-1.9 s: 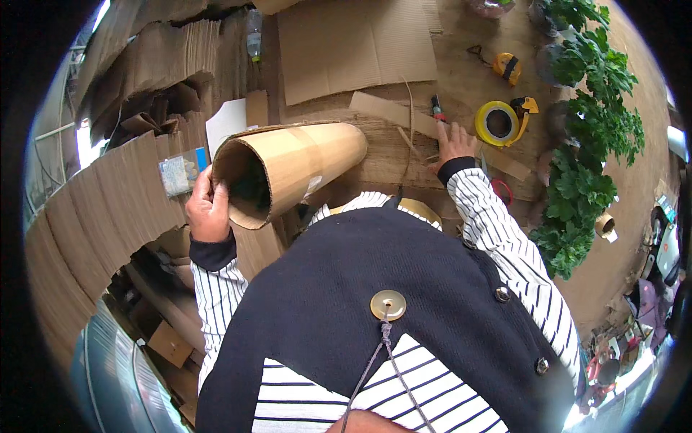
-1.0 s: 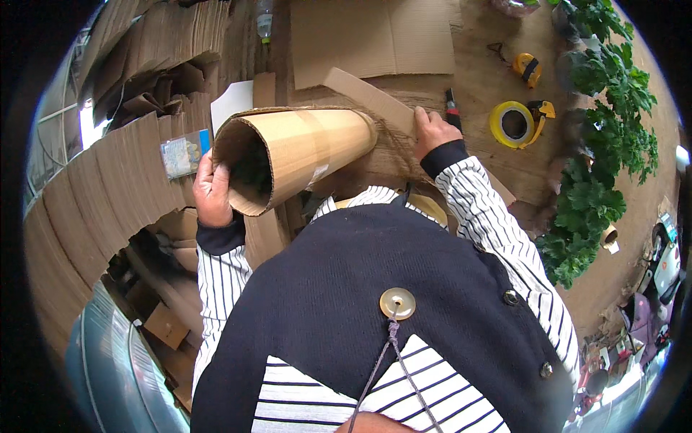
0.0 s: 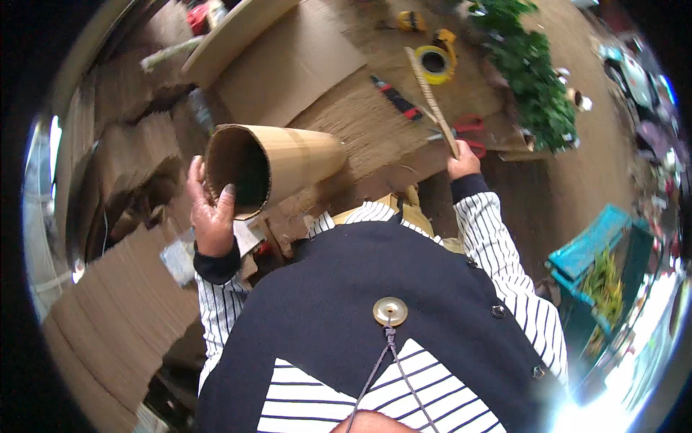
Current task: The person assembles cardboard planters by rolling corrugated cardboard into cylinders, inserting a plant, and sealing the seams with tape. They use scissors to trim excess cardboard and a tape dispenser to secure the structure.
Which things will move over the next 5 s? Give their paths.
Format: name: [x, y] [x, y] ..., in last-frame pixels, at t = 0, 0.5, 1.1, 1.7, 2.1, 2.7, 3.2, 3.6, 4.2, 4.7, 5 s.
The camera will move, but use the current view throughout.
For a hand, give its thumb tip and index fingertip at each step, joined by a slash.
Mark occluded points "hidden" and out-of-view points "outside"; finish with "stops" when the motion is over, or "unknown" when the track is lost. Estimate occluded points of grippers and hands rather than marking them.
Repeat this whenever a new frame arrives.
cardboard tube with plant inside: [272, 166] [260, 156] [224, 134] [201, 135] [200, 149] [255, 147] [313, 174] [283, 169] [262, 118] stops
bunch of cardboard strips: [434, 104] [549, 326] [452, 364] [448, 326] hidden hidden hidden hidden hidden hidden hidden
white paper label: [244, 235] [244, 235] [244, 235] [244, 235] [244, 235] [244, 235] [244, 235] [244, 235] [244, 235] [244, 235] [244, 211]
left hand: [229, 186]/[201, 156] [214, 145]/[203, 115] [171, 121]/[162, 99] [152, 135]/[132, 114] [151, 146]/[128, 124] [189, 179]/[207, 149] [277, 184]/[283, 178] [256, 162]/[265, 153] [291, 230]/[284, 229] [276, 210]/[251, 214] [274, 208]/[252, 212]
right hand: [449, 151]/[452, 142] [521, 328]/[526, 328] [440, 357]/[437, 362] [431, 324]/[436, 322] [433, 313]/[436, 315] [427, 205]/[431, 181] [336, 221]/[328, 215] [292, 223]/[274, 203] [427, 204]/[422, 192] [421, 221]/[416, 206] [420, 224]/[413, 209]

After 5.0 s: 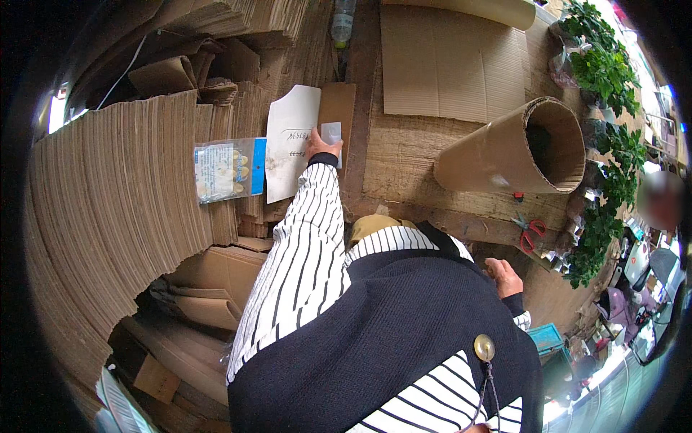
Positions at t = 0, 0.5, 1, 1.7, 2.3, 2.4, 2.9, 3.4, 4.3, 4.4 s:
cardboard tube with plant inside: [512, 152] [512, 152] [512, 152] [512, 152] [512, 184] [499, 218] [493, 259] [497, 263] [496, 257] [497, 247]
white paper label: [332, 136] [362, 157] [466, 231] [525, 295] [551, 309] [554, 308] [566, 289] [552, 293] [549, 270] [554, 268]
left hand: [340, 143]/[312, 128] [369, 146]/[368, 136] [441, 188]/[454, 145] [480, 269]/[477, 262] [518, 147]/[554, 143] [509, 185]/[542, 190] [497, 251]/[527, 251] [494, 254]/[518, 260] [506, 238]/[529, 250] [502, 226]/[522, 242]
right hand: [484, 275]/[487, 262] [486, 270]/[491, 256] [440, 219]/[451, 204] [502, 265]/[513, 252] [532, 293]/[558, 274] [542, 300]/[578, 272] [554, 275]/[562, 273] [538, 275]/[545, 269] [545, 249]/[562, 227] [566, 271]/[590, 255]

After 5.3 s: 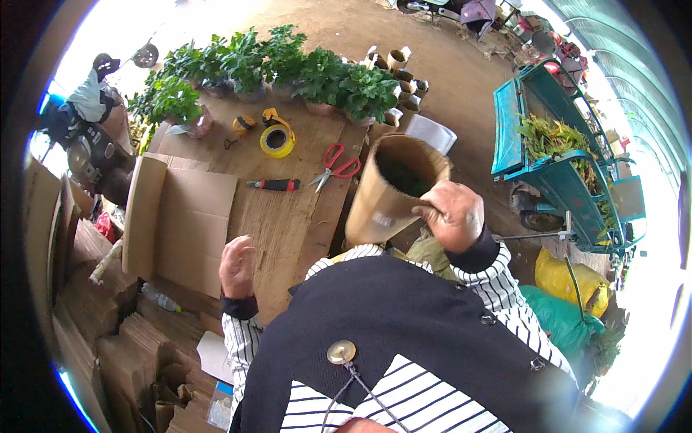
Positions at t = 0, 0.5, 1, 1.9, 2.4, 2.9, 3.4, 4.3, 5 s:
cardboard tube with plant inside: [395, 189] [443, 152] [440, 131] [420, 113] [423, 108] [422, 113] [422, 113] hidden hidden
white paper label: [431, 133] [474, 125] [458, 117] [433, 101] [436, 96] [437, 94] [437, 94] hidden hidden
left hand: [250, 250]/[248, 240] [322, 195]/[322, 190] [305, 191]/[297, 189] [308, 207]/[300, 206] [311, 204]/[304, 203] [321, 186]/[315, 184] [311, 197]/[307, 192] [300, 285]/[293, 285] [236, 273]/[240, 272]
right hand: [417, 210]/[427, 205] [453, 151]/[460, 153] [439, 132]/[443, 135] [415, 117]/[417, 114] [419, 110]/[423, 105] [508, 38]/[512, 36] [565, 84]/[580, 69] [545, 47]/[557, 18] [324, 201]/[324, 196]

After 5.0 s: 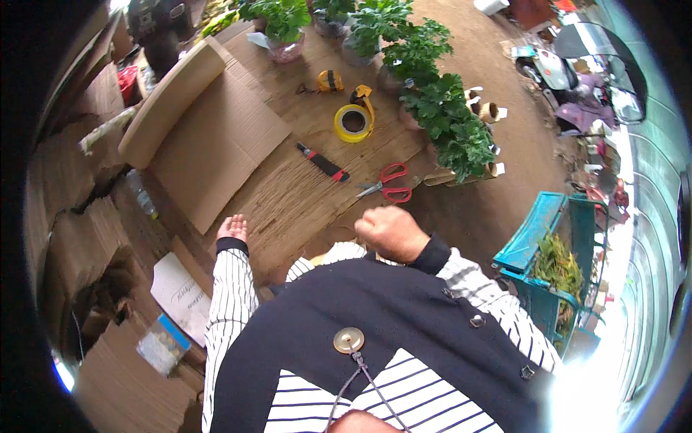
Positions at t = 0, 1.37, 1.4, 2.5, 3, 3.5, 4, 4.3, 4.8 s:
light green plant in bagged pot: [283, 24] [283, 24] [283, 24] [291, 31] [247, 69] [273, 62] [254, 155] [251, 159] [247, 177]
white paper label: [258, 40] [258, 40] [258, 40] [253, 53] [244, 71] [234, 94] [243, 183] [247, 194] [264, 240]
left hand: [227, 215]/[231, 216] [236, 245]/[239, 248] [235, 239]/[236, 241] [230, 190]/[212, 181] [227, 193]/[209, 181] [228, 184]/[211, 177] [242, 176]/[249, 177] [250, 199]/[240, 195] [263, 245]/[263, 238]
right hand: [367, 235]/[370, 232] [328, 174]/[336, 167] [323, 170]/[330, 164] [298, 44]/[297, 39] [279, 63]/[281, 44] [297, 85]/[294, 92] [289, 145]/[293, 135] [286, 145]/[291, 129] [269, 156]/[277, 126]

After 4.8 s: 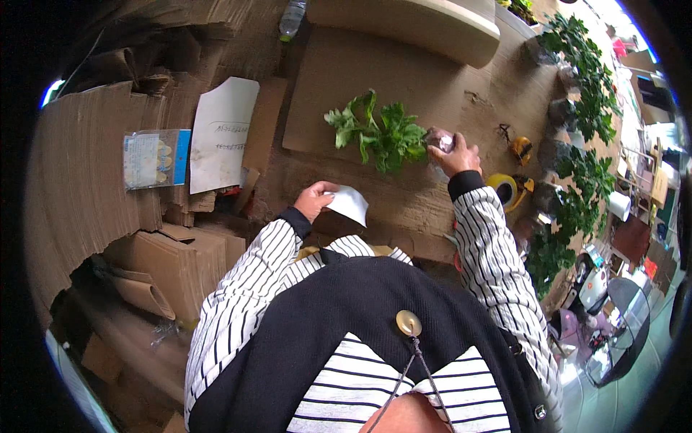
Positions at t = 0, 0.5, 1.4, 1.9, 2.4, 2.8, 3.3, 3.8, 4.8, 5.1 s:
light green plant in bagged pot: [391, 134] [398, 140] [393, 136] [395, 137] [397, 150] [392, 176] [390, 192] [390, 187] [395, 171] [394, 155]
white paper label: [348, 204] [424, 223] hidden hidden hidden [505, 177] stops
curled corrugated cardboard sheet: [378, 76] [378, 76] [392, 86] [392, 91] [394, 101] [384, 118] [387, 147] [385, 141] [407, 132] [406, 121]
left hand: [333, 196]/[338, 188] [405, 201]/[411, 190] [401, 169]/[404, 166] [412, 159]/[413, 157] [410, 170]/[407, 167] [400, 197]/[401, 194] [398, 213]/[400, 210] [401, 214]/[399, 212] [415, 209]/[433, 168] [419, 198]/[441, 163]
right hand: [430, 149]/[458, 135] [426, 222]/[429, 194] [420, 144]/[433, 118] [431, 140]/[443, 112] [430, 156]/[437, 130] [423, 181]/[432, 160] [419, 198]/[427, 179] [424, 197]/[428, 172] [431, 212]/[433, 165] [434, 200]/[430, 157]

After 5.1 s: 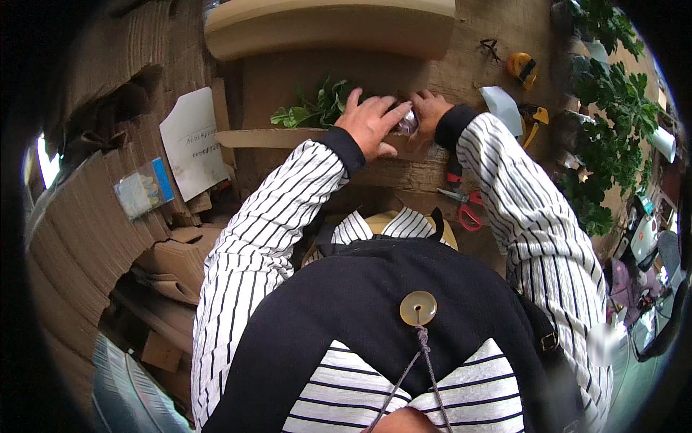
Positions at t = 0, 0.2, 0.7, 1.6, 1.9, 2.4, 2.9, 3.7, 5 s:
light green plant in bagged pot: [341, 110] [343, 99] [408, 110] hidden hidden hidden hidden [429, 86] [450, 94]
curled corrugated cardboard sheet: [330, 71] [329, 70] [329, 75] [335, 56] [327, 50] [331, 46] [330, 34] [339, 30] [371, 46]
left hand: [389, 151]/[404, 104] [393, 142]/[407, 97] [385, 138]/[371, 112] [380, 86]/[383, 64] [393, 125]/[411, 72] [376, 66]/[370, 57] [399, 73]/[388, 60] [389, 93]/[398, 55] [378, 117]/[412, 38]
right hand: [413, 148]/[403, 97] [410, 136]/[403, 103] [420, 155]/[411, 110] [428, 131]/[421, 76] [423, 124]/[418, 72] [418, 119]/[415, 66] [422, 111]/[421, 57] [412, 109]/[432, 82] [454, 122]/[452, 52]

